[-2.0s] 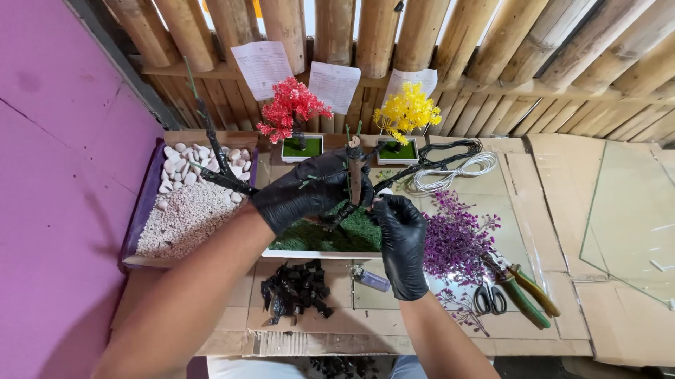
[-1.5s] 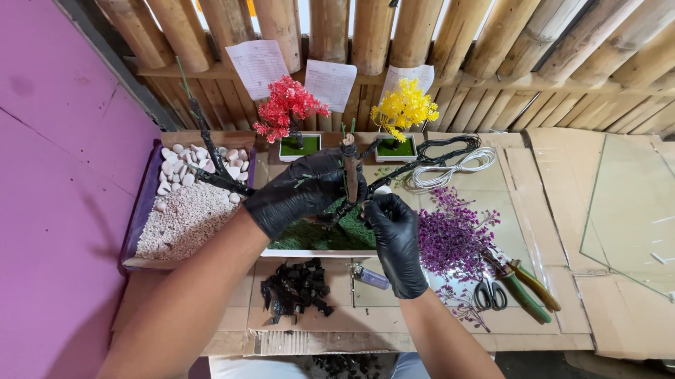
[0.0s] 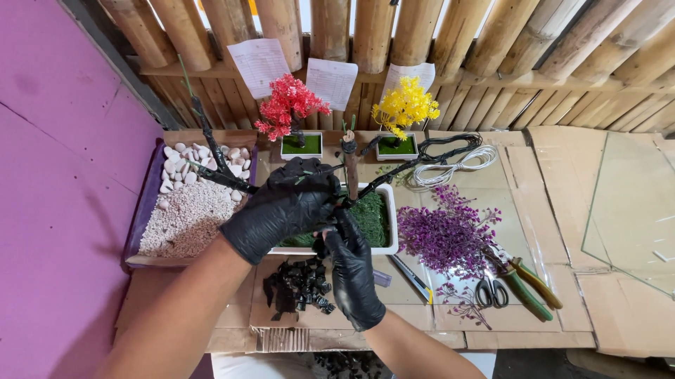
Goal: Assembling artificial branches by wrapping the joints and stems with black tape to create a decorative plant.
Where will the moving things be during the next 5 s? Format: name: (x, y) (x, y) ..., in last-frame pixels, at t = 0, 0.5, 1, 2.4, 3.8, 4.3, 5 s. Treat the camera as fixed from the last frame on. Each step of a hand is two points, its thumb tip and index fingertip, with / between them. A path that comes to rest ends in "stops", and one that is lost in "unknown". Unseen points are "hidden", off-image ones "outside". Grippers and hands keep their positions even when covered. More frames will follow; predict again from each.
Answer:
left hand: (333, 213)/(333, 182) (332, 206)/(328, 186) (307, 194)/(302, 178) (308, 203)/(313, 201) (329, 205)/(333, 186) (348, 187)/(351, 183) (347, 189)/(349, 180)
right hand: (328, 230)/(334, 204) (327, 199)/(324, 206) (326, 202)/(327, 209) (329, 252)/(326, 244) (361, 203)/(368, 202) (367, 196)/(373, 190) (358, 174)/(360, 174)

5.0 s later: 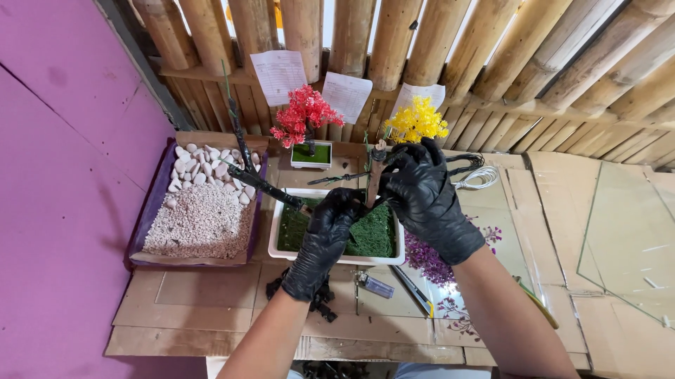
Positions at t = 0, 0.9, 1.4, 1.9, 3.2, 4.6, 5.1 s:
left hand: (361, 199)/(362, 191) (363, 203)/(363, 191) (370, 195)/(365, 184) (365, 194)/(361, 186) (339, 221)/(342, 213) (349, 285)/(350, 286) (342, 292)/(344, 285)
right hand: (377, 185)/(378, 185) (368, 200)/(368, 193) (391, 177)/(391, 167) (364, 209)/(373, 197) (359, 209)/(370, 196) (364, 213)/(371, 197) (363, 212)/(371, 196)

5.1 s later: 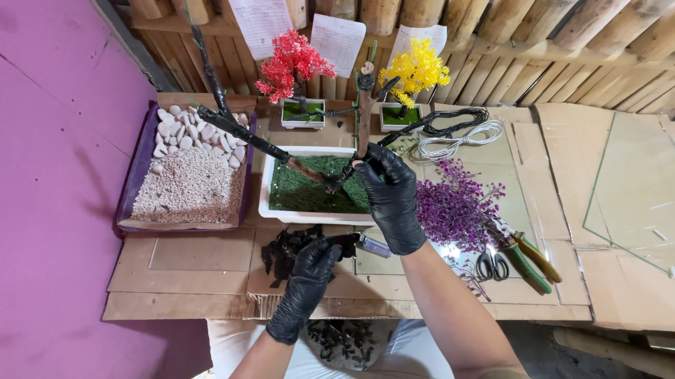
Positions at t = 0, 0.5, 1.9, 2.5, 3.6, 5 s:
black tape strip: (345, 243) (352, 234) (329, 229) (328, 228) (331, 230) (359, 161)
left hand: (337, 251)/(339, 245) (338, 252)/(345, 234) (312, 237)/(319, 226) (339, 226)/(326, 224) (325, 216)/(330, 219) (356, 156)/(358, 151)

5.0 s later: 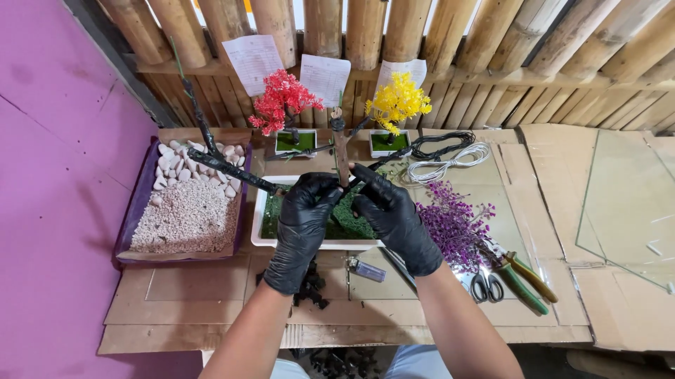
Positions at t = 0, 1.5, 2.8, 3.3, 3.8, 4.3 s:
purple lighter: (368, 271) (368, 271) (367, 225) (381, 202) (374, 201) (370, 195)
left hand: (341, 185)/(342, 181) (345, 183)/(342, 180) (344, 186)/(338, 162) stops
right hand: (352, 200)/(351, 166) (394, 206)/(394, 201) (358, 224)/(356, 219) (359, 203)/(366, 193) (349, 200)/(364, 189) (345, 197)/(358, 187)

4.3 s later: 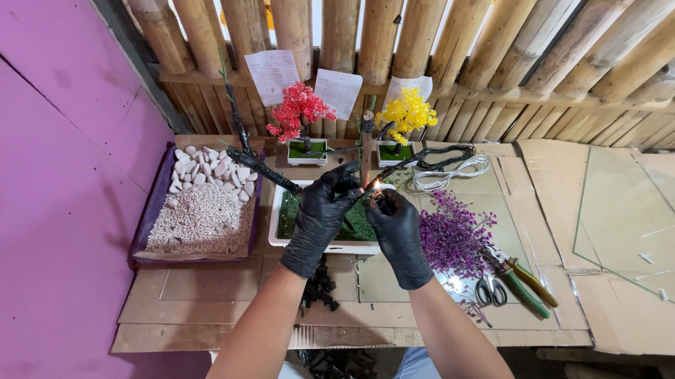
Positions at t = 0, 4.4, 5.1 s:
purple lighter: (381, 201) (373, 271) (371, 262)
left hand: (363, 186)/(356, 167) (373, 312)/(367, 317) (373, 300)/(368, 307)
right hand: (360, 201)/(372, 192) (367, 270)/(368, 271) (366, 264)/(368, 266)

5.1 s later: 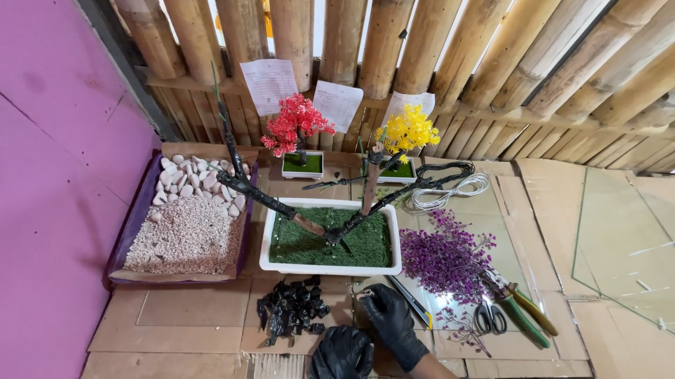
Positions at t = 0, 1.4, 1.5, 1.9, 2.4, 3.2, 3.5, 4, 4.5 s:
purple lighter: (368, 296) (380, 294) (380, 294) (380, 293) (381, 292) stops
right hand: (363, 296)/(364, 298) (376, 295)/(372, 294) (375, 295)/(372, 294) (376, 294)/(374, 293) (376, 293)/(377, 296) (380, 293)/(376, 289) (381, 293)/(377, 284) stops

